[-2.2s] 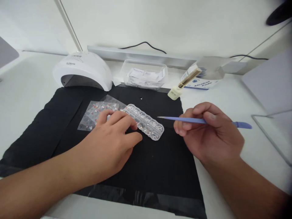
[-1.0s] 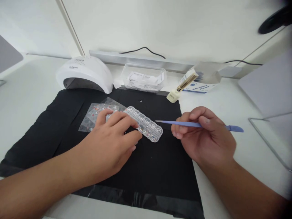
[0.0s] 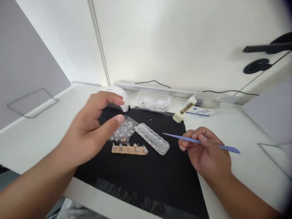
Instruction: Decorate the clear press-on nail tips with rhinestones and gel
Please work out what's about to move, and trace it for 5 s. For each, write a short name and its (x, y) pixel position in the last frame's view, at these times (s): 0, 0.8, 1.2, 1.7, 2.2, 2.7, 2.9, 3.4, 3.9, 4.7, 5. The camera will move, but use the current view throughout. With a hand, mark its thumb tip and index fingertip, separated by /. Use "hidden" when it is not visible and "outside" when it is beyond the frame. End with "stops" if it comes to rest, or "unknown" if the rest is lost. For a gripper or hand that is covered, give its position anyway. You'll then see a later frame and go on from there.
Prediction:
blue-purple tweezers: (202, 142) (188, 142) (186, 142) (188, 143) (189, 144) (207, 151) (203, 167) (202, 162) (202, 163) (200, 165) (198, 166)
clear nail sticker sheet with red and white cartoon decals: (126, 128) (127, 128) (126, 127) (127, 126) (126, 125) (139, 124) (145, 135) (153, 147) (153, 150) (150, 154) (150, 157)
small red and white nail sticker: hidden hidden hidden hidden hidden hidden hidden (147, 140) (148, 145) (146, 146) (146, 146)
left hand: (119, 113)/(122, 102) (130, 132)/(130, 115) (130, 133)/(129, 111) (130, 130)/(128, 108) (123, 121)/(124, 104) (130, 119)/(124, 105) (132, 127)/(133, 123) (142, 148)/(147, 135) (142, 153)/(150, 132) (143, 148)/(145, 140) (143, 150)/(146, 138)
right hand: (195, 132)/(193, 138) (179, 138)/(177, 138) (178, 140)/(177, 140) (180, 140)/(178, 140) (178, 141)/(178, 142) (202, 150)/(200, 149) (199, 170)/(197, 168) (194, 161)/(193, 159) (200, 163)/(198, 161) (196, 168)/(193, 164) (192, 167)/(190, 163)

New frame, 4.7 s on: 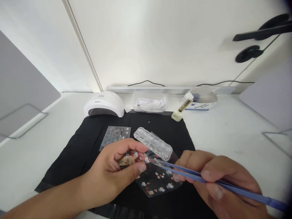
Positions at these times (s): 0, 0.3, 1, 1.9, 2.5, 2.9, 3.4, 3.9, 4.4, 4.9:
blue-purple tweezers: (215, 182) (213, 183) (211, 186) (206, 188) (205, 186) (206, 186) (206, 185) (206, 178) (204, 172) (201, 174)
clear nail sticker sheet with red and white cartoon decals: (154, 167) (153, 171) (155, 170) (154, 174) (155, 175) (154, 173) (149, 173) (133, 139) (132, 129) (132, 129)
small red and white nail sticker: (147, 160) (147, 160) (146, 161) hidden hidden hidden (145, 168) (147, 168) (148, 165) (146, 167)
left hand: (145, 164)/(146, 152) (144, 165)/(146, 149) (141, 162)/(148, 155) (141, 170)/(149, 167) (141, 168)/(149, 167) (142, 168)/(149, 165) (140, 170)/(148, 158) (128, 139)/(129, 127) (139, 160)/(144, 156) (143, 163)/(145, 167)
right hand: (210, 184)/(206, 182) (205, 183)/(202, 180) (199, 185)/(197, 183) (196, 188)/(189, 188) (200, 190)/(191, 188) (196, 186)/(187, 182) (196, 185)/(188, 183) (198, 178)/(191, 175) (192, 169)/(187, 169) (189, 172)/(183, 170)

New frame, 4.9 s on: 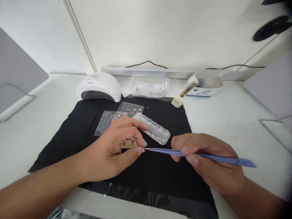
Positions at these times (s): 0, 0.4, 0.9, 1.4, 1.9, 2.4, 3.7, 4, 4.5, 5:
blue-purple tweezers: (201, 156) (206, 156) (203, 150) (204, 150) (204, 151) (205, 151) (208, 151) (207, 152) (210, 148) (207, 140)
small red and white nail sticker: (143, 150) (144, 144) (145, 140) (147, 141) (148, 141) (148, 141) (148, 142) (148, 142) (150, 139) (150, 134)
left hand: (139, 146)/(141, 149) (140, 142)/(139, 147) (134, 138)/(142, 138) (138, 143)/(144, 141) (138, 144)/(145, 140) (138, 146)/(145, 142) (138, 147)/(145, 143) (139, 148)/(144, 142) (136, 142)/(141, 139) (139, 144)/(145, 133)
right hand: (188, 154)/(182, 153) (197, 156)/(190, 150) (197, 151)/(191, 146) (200, 150)/(195, 145) (201, 151)/(195, 145) (204, 152)/(198, 147) (206, 152)/(201, 149) (205, 151)/(200, 148) (206, 146)/(204, 144) (195, 138)/(193, 137)

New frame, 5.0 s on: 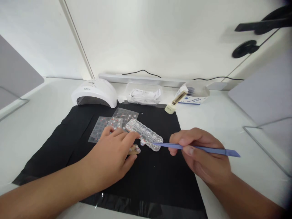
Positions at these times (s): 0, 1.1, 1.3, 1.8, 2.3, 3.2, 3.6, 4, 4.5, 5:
blue-purple tweezers: (194, 148) (187, 143) (184, 143) (176, 136) (174, 135) stops
small red and white nail sticker: (143, 141) (143, 141) (141, 143) (138, 143) (138, 144) stops
left hand: (133, 150)/(140, 139) (135, 150)/(141, 135) (138, 153)/(138, 141) (137, 149)/(134, 151) (136, 152)/(136, 146) (134, 149)/(136, 143) (134, 149)/(135, 144) (134, 149)/(135, 145) (135, 149)/(135, 146) (134, 151)/(134, 148)
right hand: (184, 145)/(181, 144) (173, 141)/(173, 142) (168, 142)/(170, 142) (164, 136)/(165, 136) (162, 135)/(163, 136) stops

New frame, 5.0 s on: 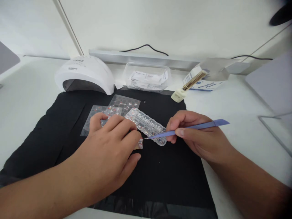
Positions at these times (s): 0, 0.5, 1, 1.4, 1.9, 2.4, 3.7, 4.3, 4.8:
blue-purple tweezers: (186, 130) (187, 130) (187, 130) (189, 132) (190, 134) (192, 133) (189, 135) (190, 133) (187, 131)
left hand: (136, 148)/(136, 144) (137, 147)/(136, 143) (139, 147)/(140, 137) (140, 146)/(139, 144) (141, 146)/(139, 144) (141, 146)/(139, 143) (141, 147)/(138, 145) (141, 147)/(139, 144) (139, 151)/(139, 140)
right hand: (170, 129)/(172, 131) (171, 129)/(172, 131) (173, 130)/(172, 131) (173, 132)/(174, 134) (175, 133)/(174, 135) (175, 132)/(176, 134) (173, 134)/(172, 135) (174, 131)/(174, 132) (172, 130)/(172, 131)

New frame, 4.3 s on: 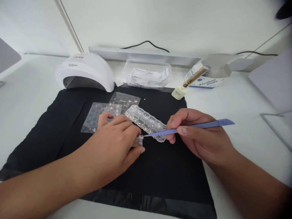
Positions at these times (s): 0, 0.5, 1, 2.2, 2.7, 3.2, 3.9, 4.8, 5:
blue-purple tweezers: (189, 128) (186, 127) (185, 127) (185, 127) (185, 127) (187, 126) (200, 120) (208, 115) (210, 116)
left hand: (140, 143)/(138, 140) (138, 147)/(138, 137) (137, 146)/(138, 137) (137, 145)/(136, 144) (137, 145)/(136, 146) (137, 145)/(136, 146) (141, 143)/(137, 143) (144, 137)/(141, 141) (142, 136)/(140, 140)
right hand: (173, 127)/(173, 128) (171, 126)/(171, 127) (171, 126)/(171, 128) (171, 126)/(170, 128) (171, 126)/(170, 127) (173, 126)/(172, 127) (187, 117)/(185, 119) (193, 109)/(195, 113) (195, 108)/(196, 113)

